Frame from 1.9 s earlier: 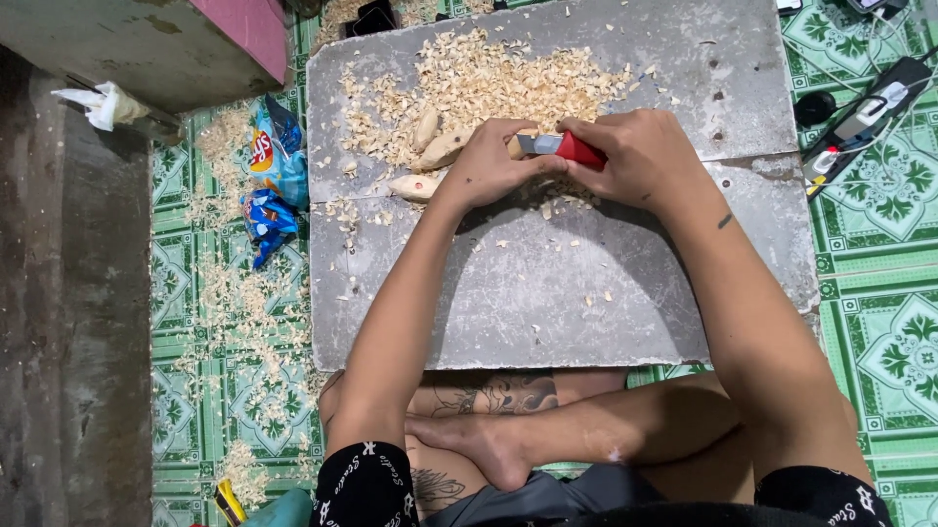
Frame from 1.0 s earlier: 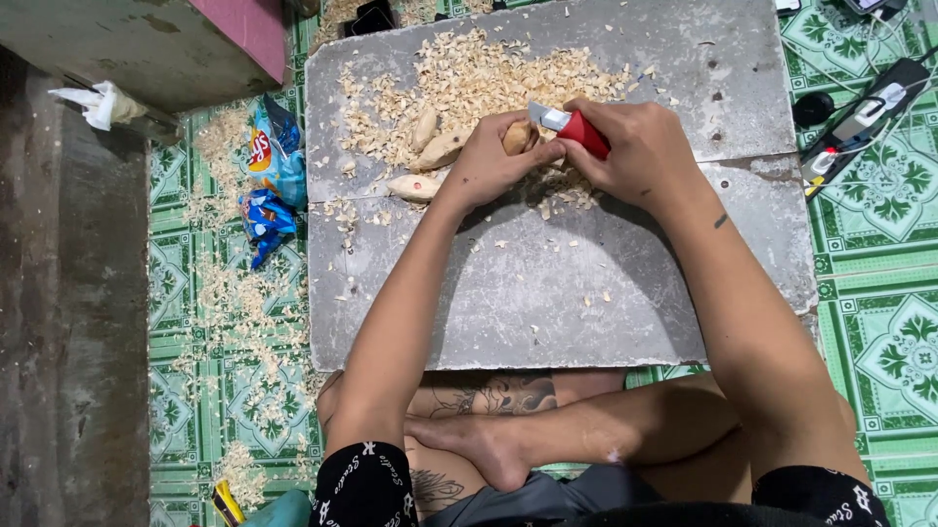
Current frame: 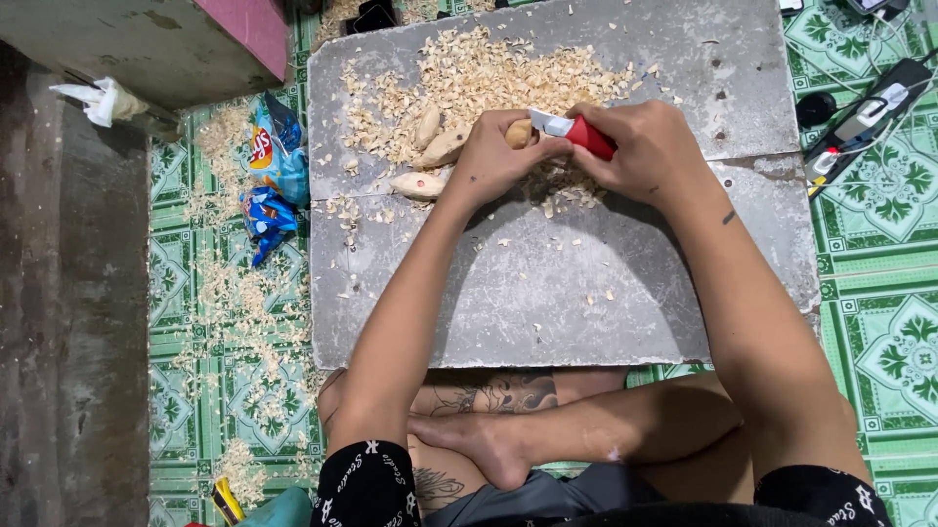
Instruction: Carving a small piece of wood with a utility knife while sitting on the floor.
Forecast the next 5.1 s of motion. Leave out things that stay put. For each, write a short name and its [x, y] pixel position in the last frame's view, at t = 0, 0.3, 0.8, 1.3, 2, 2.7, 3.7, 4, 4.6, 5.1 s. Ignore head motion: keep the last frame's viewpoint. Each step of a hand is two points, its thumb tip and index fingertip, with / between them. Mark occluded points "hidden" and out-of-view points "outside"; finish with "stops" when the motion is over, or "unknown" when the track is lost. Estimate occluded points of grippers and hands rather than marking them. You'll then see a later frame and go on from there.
red utility knife: [577, 132] [575, 142] [570, 148] [568, 138] [571, 138] [569, 143] [569, 150] [570, 142] [573, 136] [570, 151]
left hand: [577, 150]/[539, 159] [571, 156]/[541, 149] [575, 164]/[532, 157] [567, 145]/[536, 143] [566, 150]/[535, 144] [569, 155]/[541, 148] [569, 166]/[554, 159] [564, 157]/[529, 114] [564, 150]/[519, 98] [574, 164]/[540, 156]
right hand: [570, 146]/[573, 113] [564, 158]/[565, 125] [563, 160]/[560, 129] [560, 154]/[563, 122] [557, 154]/[567, 129] [565, 159]/[565, 124] [554, 170]/[561, 139] [552, 160]/[571, 135] [554, 153]/[569, 126] [558, 168]/[568, 138]

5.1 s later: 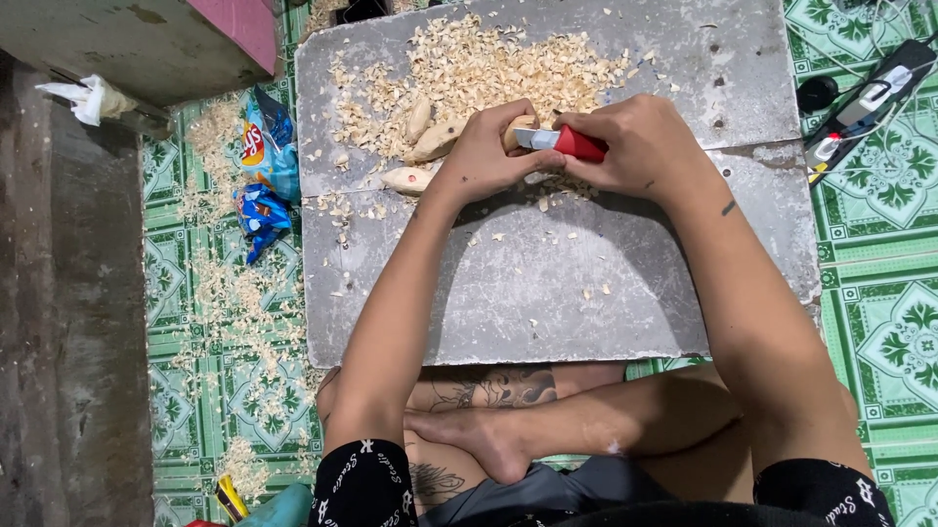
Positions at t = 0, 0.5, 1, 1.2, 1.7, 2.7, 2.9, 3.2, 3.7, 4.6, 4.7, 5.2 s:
red utility knife: [564, 142] [566, 134] [571, 130] [567, 140] [563, 147] [570, 118] [566, 128] [562, 141] [562, 145] [569, 124] [575, 128] [507, 228]
small carved wood piece: [514, 132] [510, 130] [509, 124] [512, 128] [517, 140] [501, 116] [502, 118] [510, 129] [515, 136] [510, 125] [513, 127] [470, 230]
left hand: [567, 156]/[533, 148] [560, 152]/[522, 110] [567, 144]/[523, 141] [566, 155]/[531, 140] [570, 165]/[541, 158] [553, 127]/[511, 96] [557, 140]/[510, 92] [563, 156]/[532, 138] [567, 159]/[543, 149] [560, 135]/[524, 119] [578, 152]/[531, 155] [475, 202]/[468, 209]
right hand: [552, 160]/[562, 129] [553, 154]/[568, 128] [560, 146]/[573, 131] [553, 159]/[562, 135] [555, 167]/[555, 127] [558, 133]/[567, 99] [549, 144]/[565, 128] [549, 159]/[559, 130] [551, 162]/[555, 130] [561, 140]/[572, 107] [569, 151]/[573, 120] [498, 248]/[504, 225]

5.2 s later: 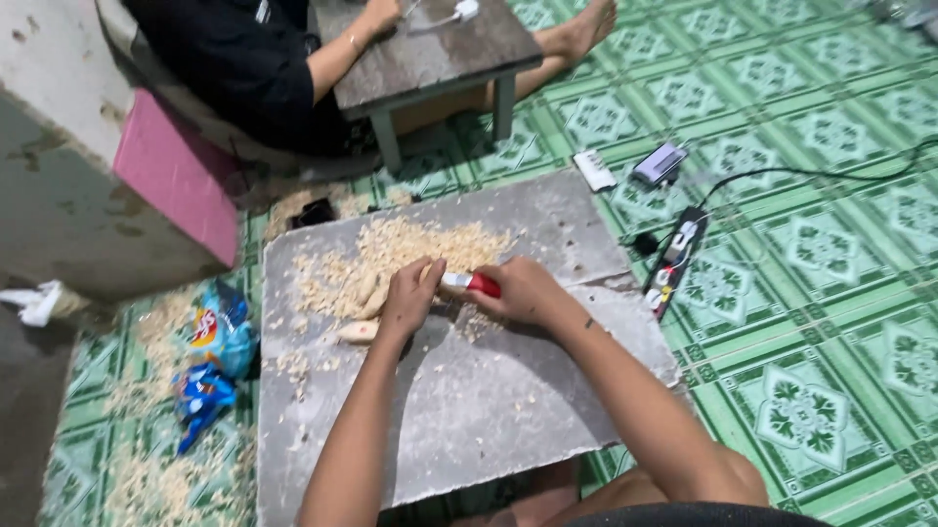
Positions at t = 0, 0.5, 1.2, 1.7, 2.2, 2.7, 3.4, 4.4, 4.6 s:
red utility knife: [475, 283] [466, 298] [481, 258] [514, 205] [517, 195] [515, 205] [521, 192] [519, 204] [520, 204]
small carved wood piece: [444, 287] [442, 304] [455, 266] [479, 215] [478, 196] [478, 202] [471, 189] [476, 196] [478, 202]
left hand: [447, 262]/[441, 269] [436, 280]/[430, 310] [448, 243]/[440, 272] [468, 177]/[471, 208] [506, 204]/[500, 196] [511, 217]/[497, 215] [521, 206]/[485, 211] [517, 219]/[488, 215] [521, 217]/[488, 221]
right hand: [468, 300]/[473, 280] [464, 315]/[465, 299] [478, 276]/[482, 261] [510, 224]/[513, 204] [514, 213]/[514, 190] [513, 222]/[511, 197] [519, 209]/[519, 181] [519, 221]/[515, 192] [519, 220]/[515, 192]

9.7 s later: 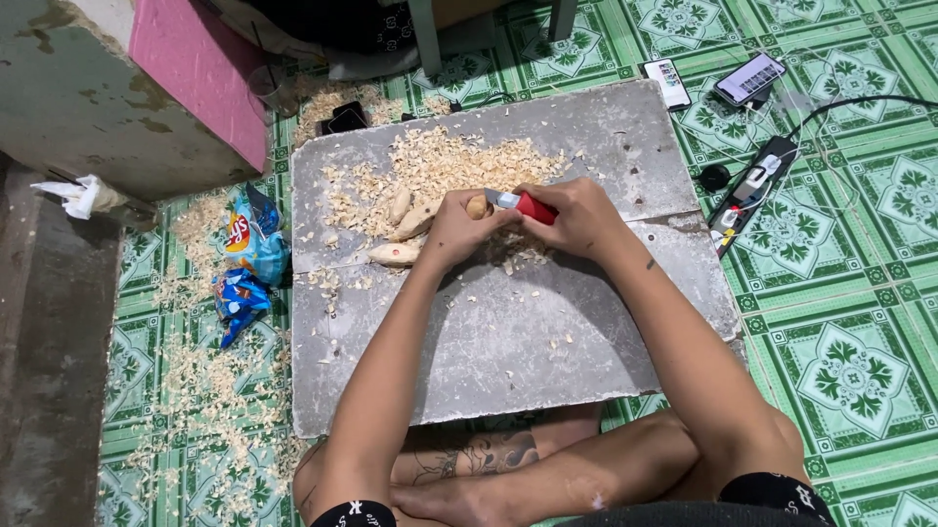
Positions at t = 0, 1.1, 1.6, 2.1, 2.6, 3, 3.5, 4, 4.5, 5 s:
red utility knife: [523, 203] [521, 208] [519, 219] [521, 213] [525, 201] [521, 206] [536, 190] [540, 188] stops
small carved wood piece: [476, 206] [475, 213] [481, 216] [478, 212] [477, 213] [483, 227] [476, 219] [499, 210] stops
left hand: [529, 217]/[496, 225] [525, 226]/[483, 239] [524, 229]/[491, 235] [521, 228]/[483, 233] [515, 213]/[490, 230] [528, 217]/[499, 244] [503, 206]/[486, 231] [493, 188]/[495, 221] [492, 189]/[495, 212] [502, 189]/[513, 200]
right hand: [519, 219]/[518, 191] [516, 223]/[517, 201] [519, 237]/[515, 207] [519, 231]/[517, 203] [518, 214]/[513, 190] [507, 212]/[507, 228] [514, 208]/[510, 212] [517, 196]/[511, 202] [515, 205]/[512, 206] [523, 194]/[526, 206]

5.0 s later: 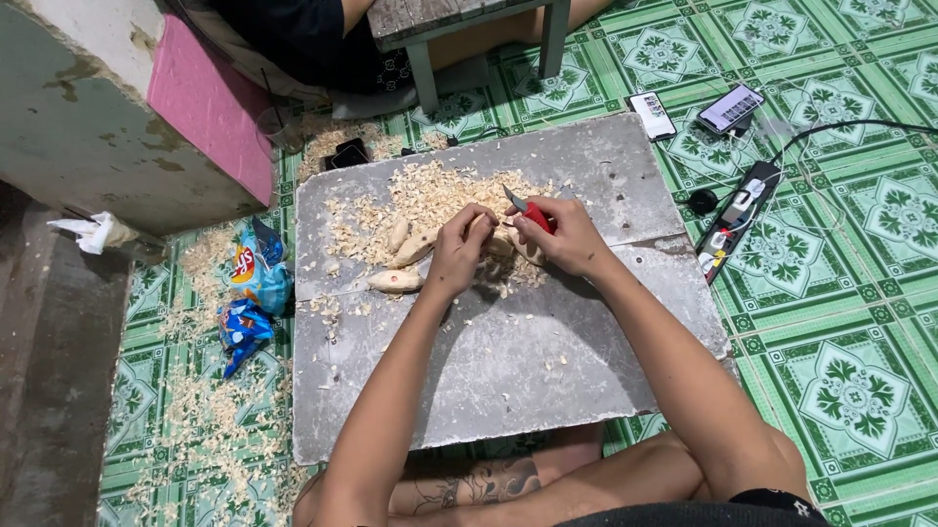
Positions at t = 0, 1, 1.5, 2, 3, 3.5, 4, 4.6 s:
red utility knife: [531, 211] [524, 221] [519, 234] [514, 244] [514, 245] [509, 251] [515, 238] [512, 241]
small carved wood piece: [497, 234] [481, 233] [477, 239] [479, 245] [475, 247] [476, 249] [474, 244] [471, 244]
left hand: [494, 217]/[504, 227] [506, 232]/[499, 233] [509, 240]/[496, 242] [516, 257]/[498, 255] [514, 259]/[491, 262] [519, 266]/[493, 268] [515, 255]/[487, 266] [517, 258]/[485, 261]
right hand: [515, 222]/[518, 233] [511, 235]/[512, 216] [509, 251]/[507, 231] [510, 262]/[504, 236] [512, 262]/[507, 235] [509, 270]/[500, 243] [513, 255]/[511, 232] [510, 258]/[507, 235]

